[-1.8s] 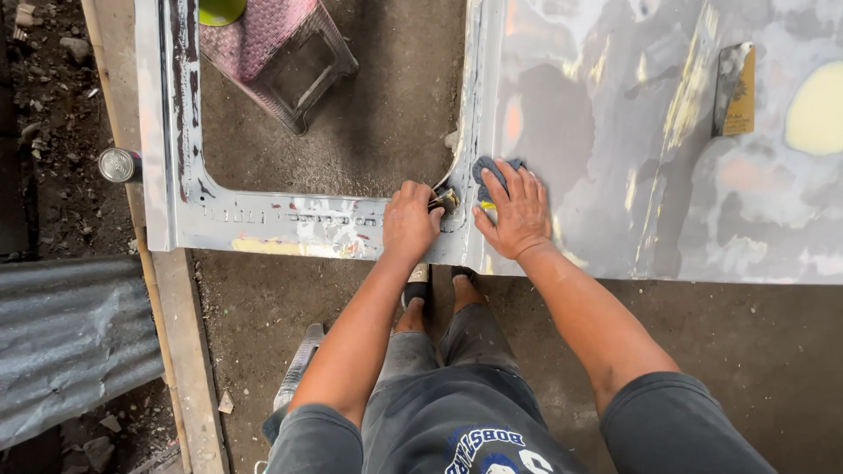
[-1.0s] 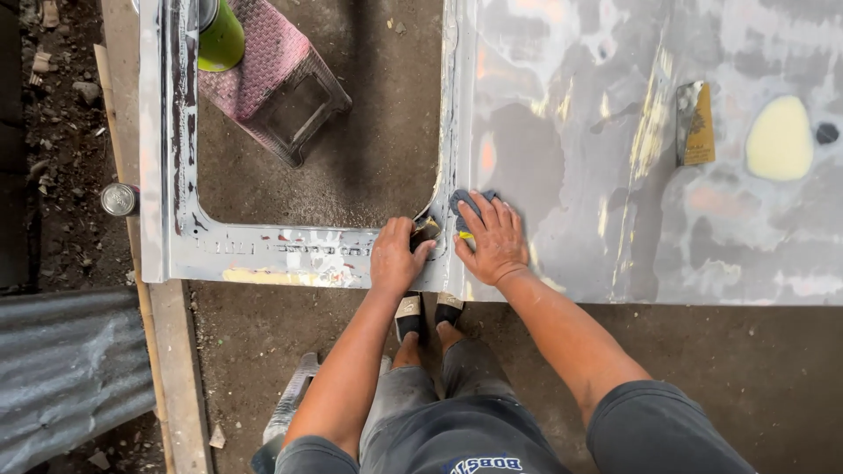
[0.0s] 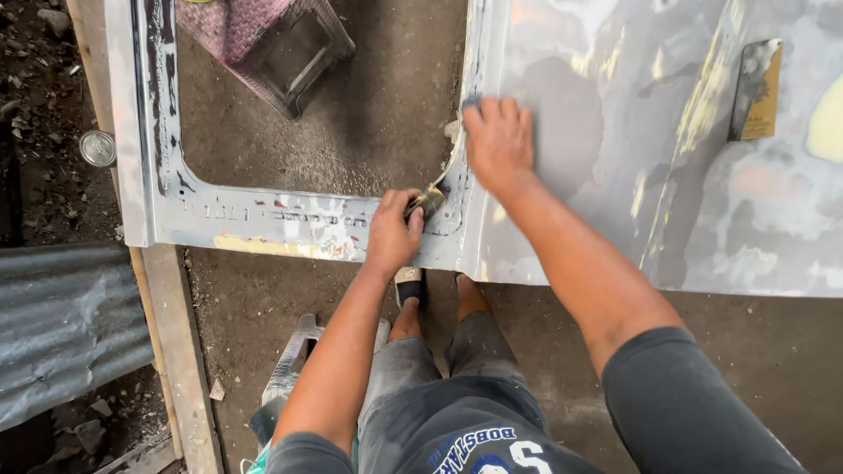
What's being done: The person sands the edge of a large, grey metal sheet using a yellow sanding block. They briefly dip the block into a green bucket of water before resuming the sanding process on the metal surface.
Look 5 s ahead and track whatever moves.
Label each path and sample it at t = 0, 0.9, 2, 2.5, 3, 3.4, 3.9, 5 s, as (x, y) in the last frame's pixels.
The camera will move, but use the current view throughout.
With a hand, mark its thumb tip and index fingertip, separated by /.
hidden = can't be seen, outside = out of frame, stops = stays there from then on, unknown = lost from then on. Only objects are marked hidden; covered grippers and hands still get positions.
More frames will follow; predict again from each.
small folded yellow sandpaper block: (427, 203) (329, 205) (458, 180) (458, 178) (455, 183) (463, 174) (464, 176) (444, 207)
blue-grey and yellow wiping cloth: (474, 108) (383, 190) (529, 159) (535, 159) (534, 158) (535, 157) (537, 156) (529, 159)
left hand: (418, 214)/(418, 195) (328, 215)/(320, 202) (455, 195)/(448, 169) (453, 195)/(443, 168) (453, 198)/(441, 171) (461, 193)/(449, 170) (459, 193)/(446, 166) (444, 220)/(440, 189)
right hand: (472, 136)/(468, 116) (384, 205)/(377, 191) (507, 184)/(532, 157) stops

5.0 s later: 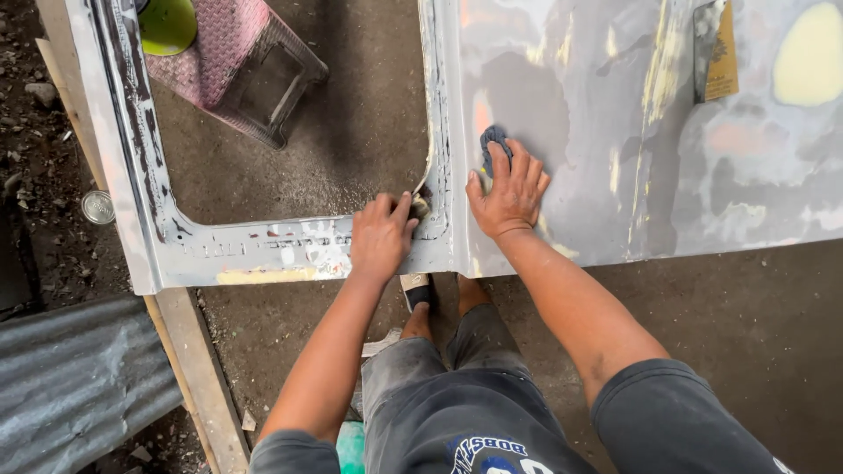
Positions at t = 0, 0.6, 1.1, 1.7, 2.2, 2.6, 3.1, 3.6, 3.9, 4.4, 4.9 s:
small folded yellow sandpaper block: (418, 205) (413, 199) (419, 195) (429, 185) (429, 203) (431, 211) (406, 213) (418, 210) (406, 214) (419, 210) (432, 213)
left hand: (420, 218)/(411, 188) (409, 213)/(399, 187) (416, 208)/(411, 182) (425, 201)/(418, 175) (422, 218)/(422, 192) (423, 228)/(426, 205) (407, 227)/(408, 202) (409, 223)/(407, 198) (408, 227)/(405, 202) (412, 222)/(412, 199) (427, 226)/(425, 203)

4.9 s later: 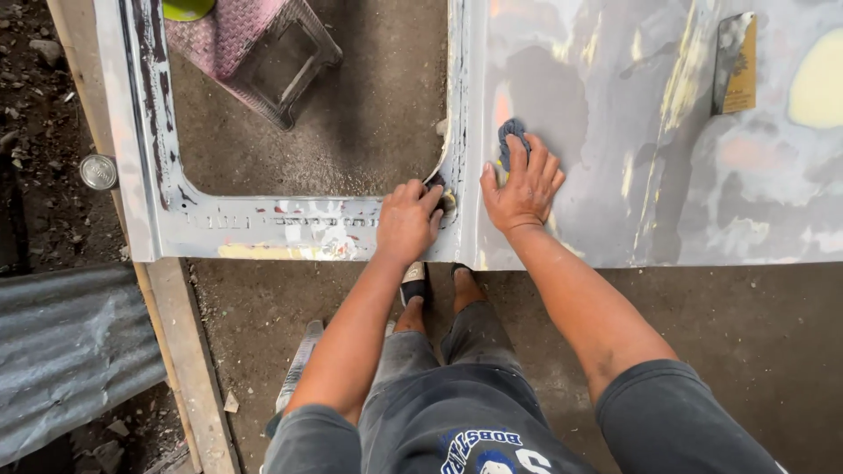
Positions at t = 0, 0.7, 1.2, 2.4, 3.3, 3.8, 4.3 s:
small folded yellow sandpaper block: (445, 199) (439, 196) (449, 205) (429, 195) (423, 183) (444, 177) (438, 179)
blue-grey and yellow wiping cloth: (511, 140) (513, 135) (511, 140) (513, 134) (513, 135) (493, 148) (468, 172)
left hand: (439, 211)/(439, 188) (431, 212)/(427, 186) (440, 217)/(446, 192) (420, 210)/(424, 187) (422, 197)/(419, 171) (437, 193)/(435, 167) (431, 193)/(427, 167)
right hand: (490, 165)/(512, 134) (490, 167)/(512, 134) (490, 167)/(512, 134) (493, 164)/(514, 134) (492, 167)/(513, 135) (487, 173)/(500, 143) (471, 197)/(468, 169)

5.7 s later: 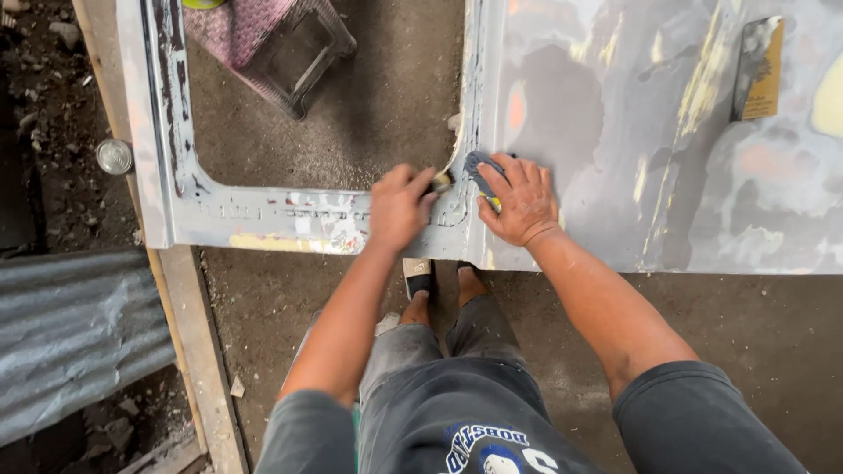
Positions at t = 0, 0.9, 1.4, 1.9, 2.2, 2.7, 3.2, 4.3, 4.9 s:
small folded yellow sandpaper block: (440, 182) (436, 177) (427, 182) (412, 200) (450, 197) (410, 195) (416, 193) (344, 221) (407, 233)
blue-grey and yellow wiping cloth: (482, 171) (481, 169) (479, 169) (477, 168) (483, 167) (478, 169) (483, 167) (376, 225) (522, 181)
left hand: (432, 198)/(432, 172) (431, 193)/(428, 166) (420, 198)/(420, 172) (404, 215)/(409, 189) (439, 209)/(445, 187) (402, 209)/(405, 184) (409, 207)/(412, 182) (352, 226)/(337, 210) (410, 240)/(398, 221)
right hand: (481, 201)/(481, 166) (482, 199)/(481, 163) (483, 198)/(482, 163) (482, 199)/(481, 164) (482, 199)/(481, 164) (483, 197)/(482, 162) (482, 197)/(480, 162) (379, 232)/(373, 210) (506, 199)/(513, 183)

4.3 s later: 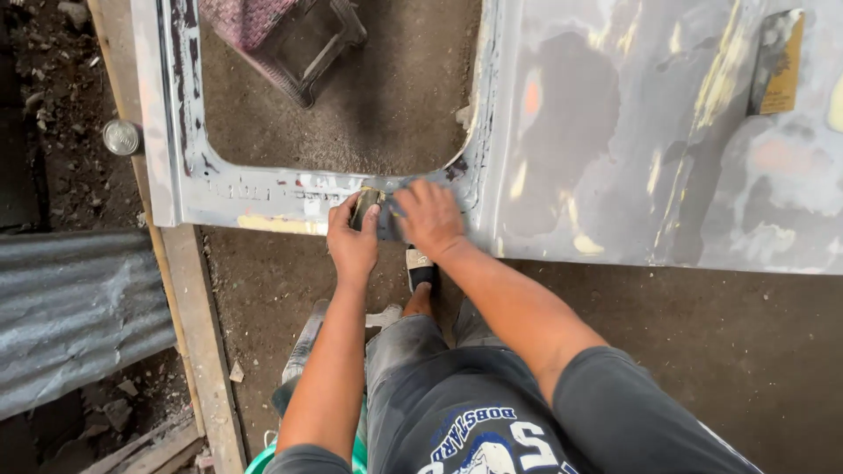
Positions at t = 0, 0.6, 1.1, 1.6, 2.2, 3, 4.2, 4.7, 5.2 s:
small folded yellow sandpaper block: (366, 205) (430, 220) (448, 206) (477, 208) (482, 200) (438, 188) (471, 200) (453, 196) (430, 192)
blue-grey and yellow wiping cloth: (399, 211) (548, 171) (549, 163) (508, 166) (524, 148) (523, 152) (520, 158) stops
left hand: (374, 210)/(360, 194) (433, 227)/(422, 207) (451, 222)/(438, 205) (477, 240)/(483, 209) (477, 244)/(491, 207) (443, 233)/(441, 195) (455, 251)/(479, 210) (451, 238)/(444, 198) (445, 242)/(459, 202)
right hand: (401, 218)/(398, 195) (531, 189)/(539, 172) (531, 187)/(549, 160) (500, 193)/(502, 167) (515, 173)/(525, 146) (507, 177)/(525, 151) stops

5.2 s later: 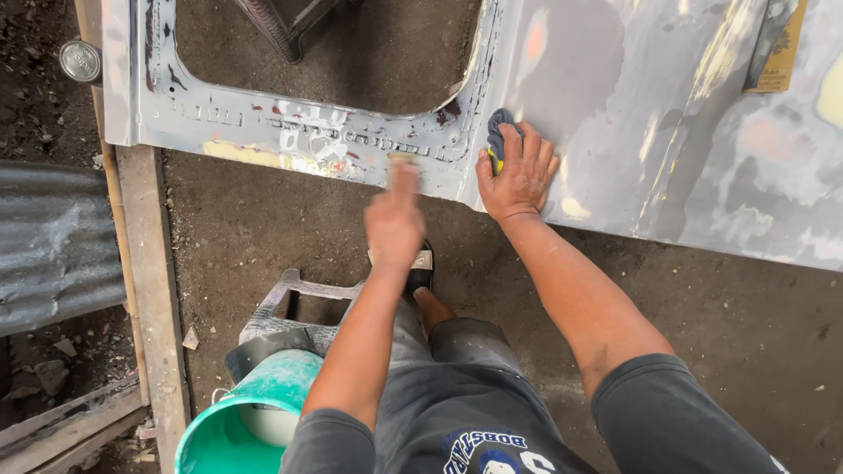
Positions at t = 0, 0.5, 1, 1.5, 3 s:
small folded yellow sandpaper block: (402, 161) (444, 177) (403, 164) (447, 175) (437, 191)
left hand: (413, 216)/(430, 174) (425, 220)/(427, 177) (419, 219)/(434, 179) (432, 218)/(436, 170) (431, 234)/(426, 187)

